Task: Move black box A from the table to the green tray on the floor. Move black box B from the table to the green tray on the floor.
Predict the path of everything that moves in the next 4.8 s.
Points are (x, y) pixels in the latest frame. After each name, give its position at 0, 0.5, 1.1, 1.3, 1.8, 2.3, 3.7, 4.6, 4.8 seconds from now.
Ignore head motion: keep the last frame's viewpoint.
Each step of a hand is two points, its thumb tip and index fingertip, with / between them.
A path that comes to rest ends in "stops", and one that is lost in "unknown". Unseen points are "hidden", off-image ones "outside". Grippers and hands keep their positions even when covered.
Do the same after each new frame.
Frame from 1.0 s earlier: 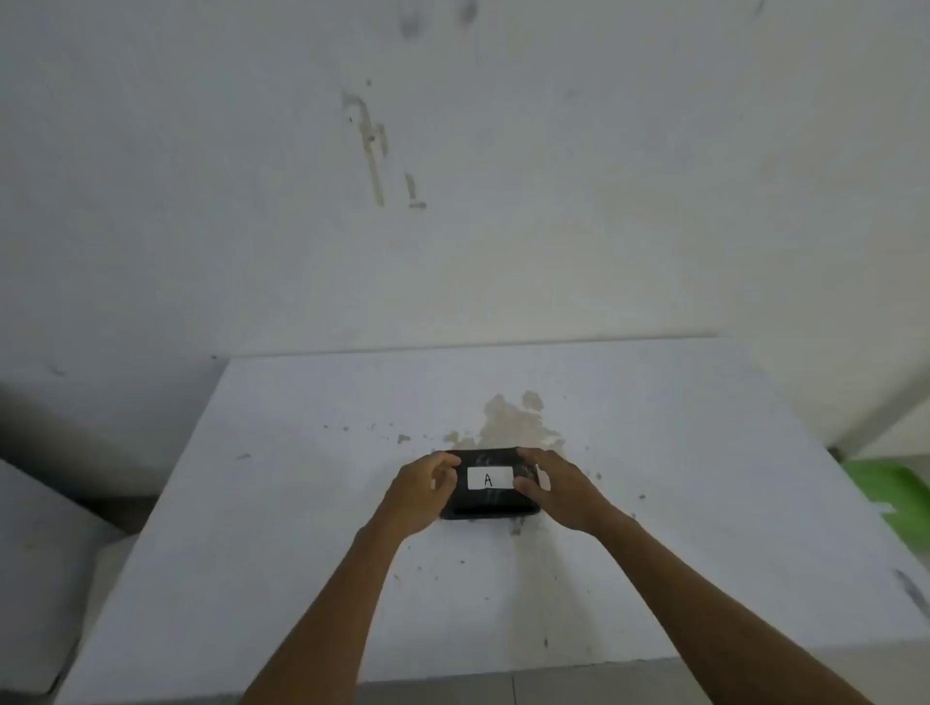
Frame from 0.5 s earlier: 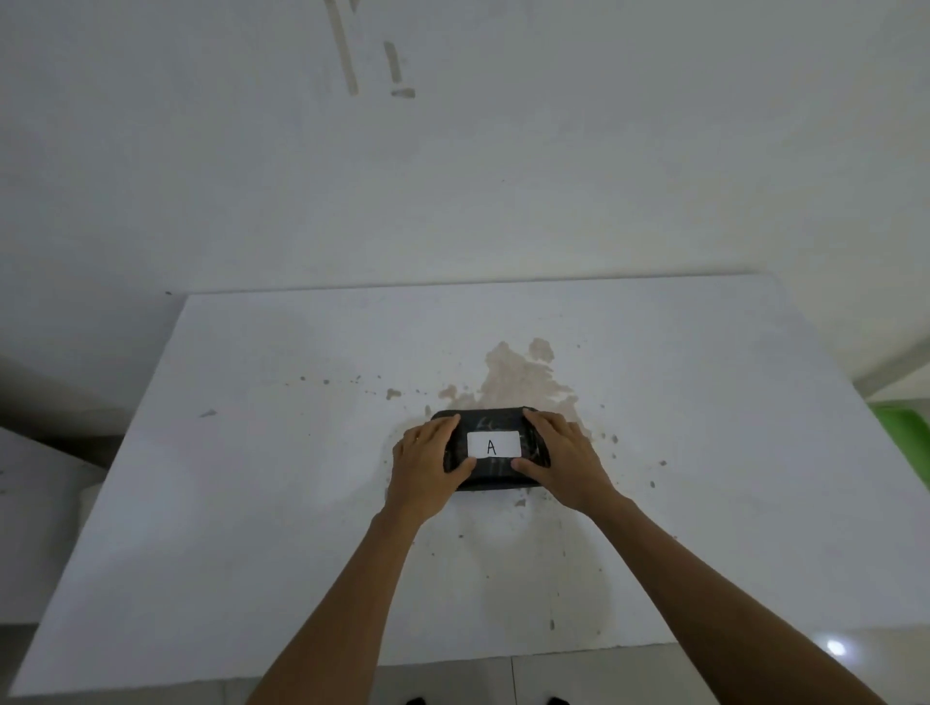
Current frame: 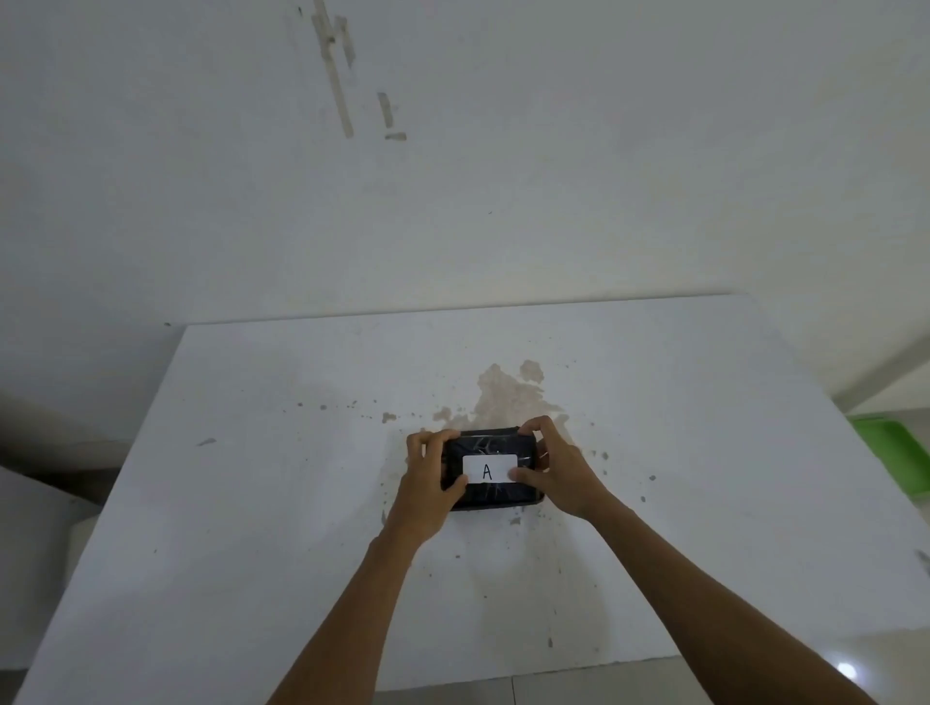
small black box labeled A: (490, 468) (596, 480) outside outside outside outside (721, 464) (736, 464) (736, 464)
left hand: (467, 476)/(459, 435) (566, 474)/(558, 434) outside/(911, 448) outside outside outside (717, 468)/(699, 454) outside outside/(925, 365)
right hand: (513, 471)/(524, 439) (629, 484)/(636, 443) outside outside outside outside (739, 463)/(737, 445) outside outside

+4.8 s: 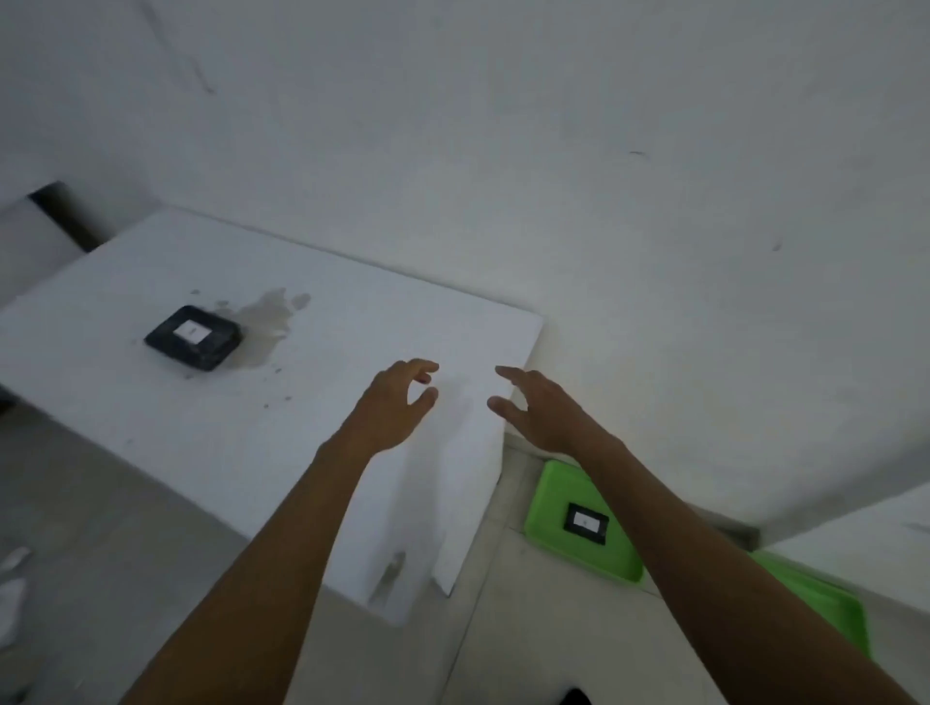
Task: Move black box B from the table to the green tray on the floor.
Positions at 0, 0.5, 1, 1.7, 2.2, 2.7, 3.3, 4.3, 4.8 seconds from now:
larger black box labeled B: (193, 337) (193, 337) (193, 337) (199, 337) (193, 338) (267, 431) (524, 604) outside outside
left hand: (432, 392)/(435, 371) (159, 425)/(173, 404) (106, 364)/(118, 351) (175, 330)/(188, 304) (179, 318)/(199, 301) (259, 396)/(292, 373) (506, 550)/(541, 518) outside outside
right hand: (492, 399)/(500, 368) (254, 433)/(287, 405) (187, 375)/(220, 360) (216, 344)/(248, 334) (212, 348)/(234, 341) (283, 467)/(317, 458) (566, 683)/(615, 680) outside outside

